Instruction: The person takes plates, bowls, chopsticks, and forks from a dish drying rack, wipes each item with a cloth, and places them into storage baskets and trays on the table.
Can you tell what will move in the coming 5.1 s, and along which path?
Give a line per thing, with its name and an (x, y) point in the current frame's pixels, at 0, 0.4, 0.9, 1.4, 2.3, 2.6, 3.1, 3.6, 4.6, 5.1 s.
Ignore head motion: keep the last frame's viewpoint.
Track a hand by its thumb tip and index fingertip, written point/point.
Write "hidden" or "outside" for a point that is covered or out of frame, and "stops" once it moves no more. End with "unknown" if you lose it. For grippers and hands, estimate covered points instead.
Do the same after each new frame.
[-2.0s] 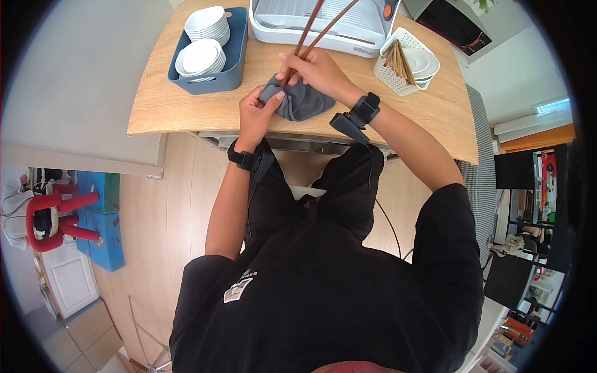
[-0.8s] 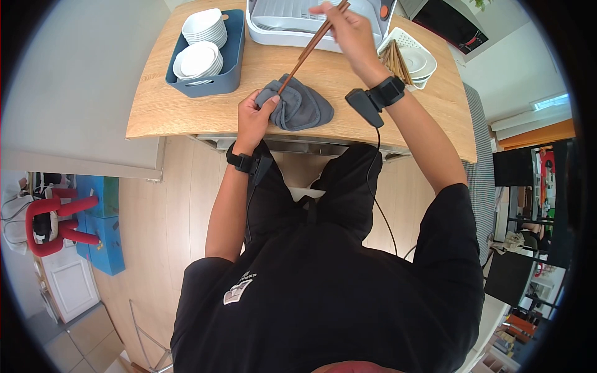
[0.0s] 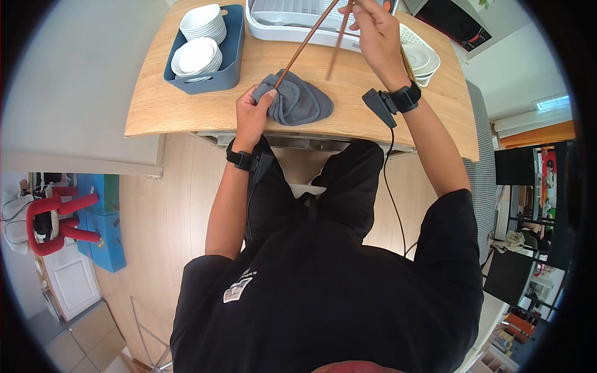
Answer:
pair of long reddish-brown chopsticks: (322, 37) (313, 45) (310, 50) (321, 46) (345, 28) (328, 61) (318, 99) (311, 102) (274, 96) (274, 95)
left hand: (274, 90)/(275, 86) (273, 89)/(275, 85) (274, 91)/(277, 85) (279, 95)/(278, 88) (269, 87)/(270, 80) (265, 85)/(269, 79) (264, 85)/(269, 79) (263, 84)/(269, 78) (274, 93)/(274, 87) (275, 94)/(274, 88)
right hand: (353, 3)/outside (333, 26)/(332, 20) (324, 41)/(329, 31) (334, 36)/(330, 32) (417, 31)/(407, 30) (388, 78)/(387, 71) (366, 136)/(367, 126) (355, 149)/(357, 141) (324, 124)/(323, 114) (338, 113)/(341, 105)

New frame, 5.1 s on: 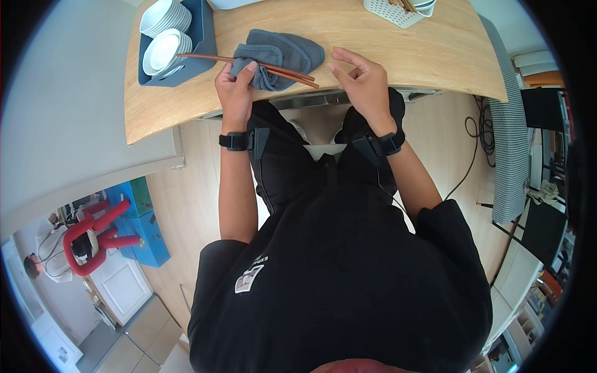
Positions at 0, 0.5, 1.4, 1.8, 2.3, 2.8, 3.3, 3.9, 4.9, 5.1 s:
gray cloth: (277, 58) (277, 58) (306, 64) (272, 51) (273, 54) (273, 55) (284, 58) (348, 112) (338, 110) (351, 122)
pair of long reddish-brown chopsticks: (252, 63) (254, 64) (264, 61) (312, 67) (315, 70) (313, 71) (272, 66) (350, 88) (373, 92) (359, 91)
left hand: (252, 62)/(250, 56) (253, 62)/(251, 54) (285, 66)/(283, 61) (248, 52)/(249, 45) (246, 56)/(247, 49) (245, 56)/(247, 49) (261, 59)/(261, 54) (341, 117)/(341, 102) (338, 110)/(339, 101) (354, 123)/(350, 117)
right hand: (330, 64)/(332, 54) (316, 91)/(313, 78) (329, 90)/(329, 81) (377, 92)/(377, 84) (381, 90)/(378, 81) (376, 95)/(374, 87) (335, 98)/(334, 91) (349, 74)/(346, 66) (396, 53)/(385, 54) (364, 53)/(359, 56)

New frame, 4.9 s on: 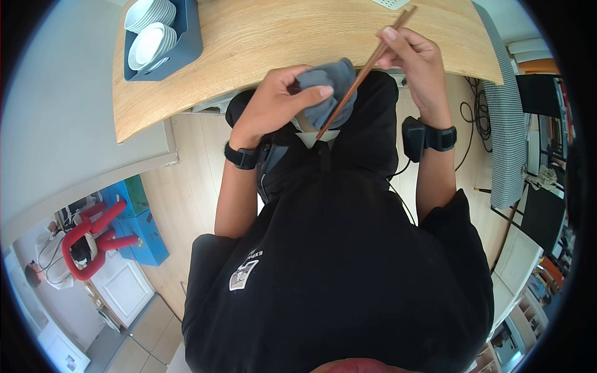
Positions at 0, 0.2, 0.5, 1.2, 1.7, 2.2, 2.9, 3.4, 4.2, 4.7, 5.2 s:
gray cloth: (329, 91) (343, 104) (332, 88) (301, 47) (302, 49) (256, 36) (261, 40) stops
pair of long reddish-brown chopsticks: (365, 72) (350, 71) (319, 56) (261, 42) (271, 44) (301, 47) (277, 55) (263, 53) (361, 9) outside outside
left hand: (329, 91)/(329, 82) (346, 105)/(342, 99) (324, 84)/(323, 79) (271, 43)/(279, 39) (273, 45)/(281, 40) (224, 40)/(229, 32) (234, 43)/(234, 38) stops
right hand: (387, 31)/(376, 33) (354, 31)/(348, 35) (357, 26)/(354, 26) (323, 82)/(320, 63) (334, 76)/(333, 64) (373, 71)/(371, 62) (345, 78)/(344, 69) (333, 73)/(329, 69) (434, 51)/(432, 42) (481, 38)/(486, 35) (471, 32)/(477, 28)

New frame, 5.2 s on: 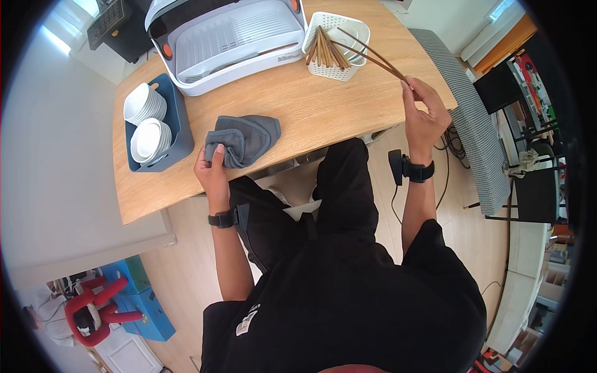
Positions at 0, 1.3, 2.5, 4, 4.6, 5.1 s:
pair of long reddish-brown chopsticks: (371, 54) (350, 57) (342, 50) hidden hidden hidden
right hand: (406, 86)/(410, 79) (368, 79)/(374, 77) (354, 69)/(356, 62) (274, 24)/(275, 16) (266, 49)/(274, 50) (265, 51)/(271, 51)

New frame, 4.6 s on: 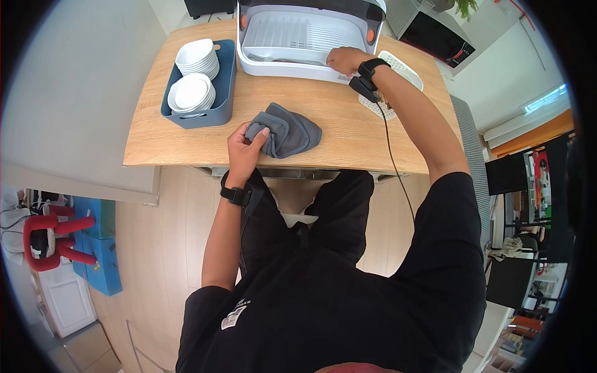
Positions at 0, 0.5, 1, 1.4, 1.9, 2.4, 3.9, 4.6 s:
single brown wooden chopstick: (303, 62) (303, 62) (303, 62) (303, 62) (296, 60) (285, 57) (307, 146) (273, 139)
left hand: (266, 129)/(265, 122) (266, 129)/(265, 123) (267, 128)/(266, 123) (267, 129)/(266, 122) (266, 130)/(265, 123) (263, 129)/(262, 122) (254, 125)/(255, 119) (259, 130)/(259, 126)
right hand: (333, 63)/(337, 67) (329, 64)/(333, 66) (325, 62)/(330, 62) (323, 61)/(330, 60) (324, 66)/(329, 66) (320, 69)/(321, 66) (358, 160)/(354, 163) (316, 168)/(318, 164)

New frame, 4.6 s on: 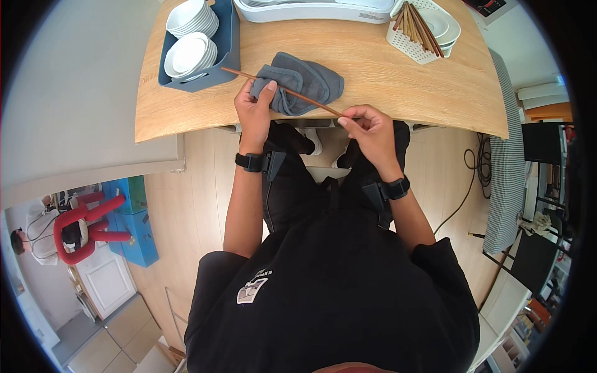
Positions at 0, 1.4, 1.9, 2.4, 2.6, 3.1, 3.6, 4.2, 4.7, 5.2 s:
gray cloth: (298, 84) (344, 101) (295, 79) (333, 94) (356, 109) (293, 79) stops
single brown wooden chopstick: (287, 90) (294, 81) (342, 95) (309, 93) (306, 87) (334, 100) (342, 97) (390, 69) (397, 77) (421, 65)
left hand: (271, 81)/(271, 76) (326, 100)/(322, 93) (271, 75)/(273, 69) (313, 91)/(314, 85) (339, 107)/(336, 100) (270, 76)/(270, 70) (262, 79)/(262, 72) stops
right hand: (343, 120)/(345, 115) (349, 129)/(349, 125) (403, 121)/(401, 116) (369, 129)/(363, 134) (361, 131)/(360, 133) (381, 126)/(385, 123) (409, 116)/(403, 121) (408, 119)/(403, 112) (387, 127)/(383, 115) (392, 120)/(395, 113)

